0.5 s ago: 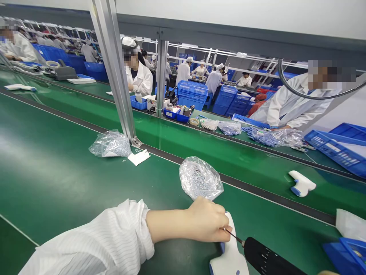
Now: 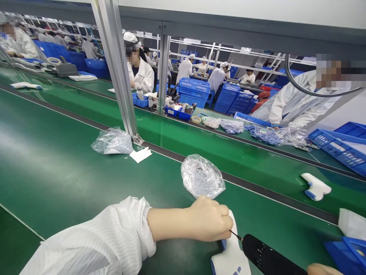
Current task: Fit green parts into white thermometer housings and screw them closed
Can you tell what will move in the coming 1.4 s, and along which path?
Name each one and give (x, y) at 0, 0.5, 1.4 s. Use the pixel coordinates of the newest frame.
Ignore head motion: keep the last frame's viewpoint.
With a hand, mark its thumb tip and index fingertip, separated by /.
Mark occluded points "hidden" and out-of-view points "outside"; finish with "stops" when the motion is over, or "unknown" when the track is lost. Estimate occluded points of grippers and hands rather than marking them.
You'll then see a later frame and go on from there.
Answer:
white thermometer housing with blue trim: (232, 252) (232, 241) (231, 238)
black electric screwdriver: hidden (296, 229) (263, 187)
left hand: (228, 228)/(219, 224) outside/(242, 274) outside

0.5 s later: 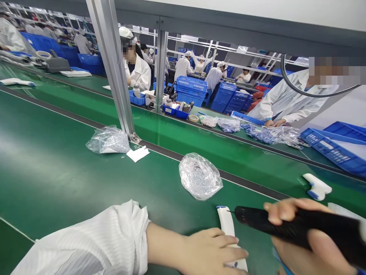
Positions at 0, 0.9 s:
black electric screwdriver: (292, 225) (260, 184)
left hand: outside/(239, 270) outside
right hand: (302, 223)/(291, 202) (242, 182)/(243, 181)

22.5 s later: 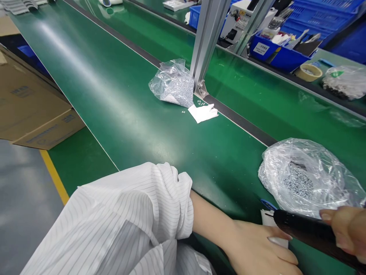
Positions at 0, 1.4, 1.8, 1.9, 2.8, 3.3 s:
white thermometer housing with blue trim: (274, 229) hidden hidden hidden (339, 240) (341, 246)

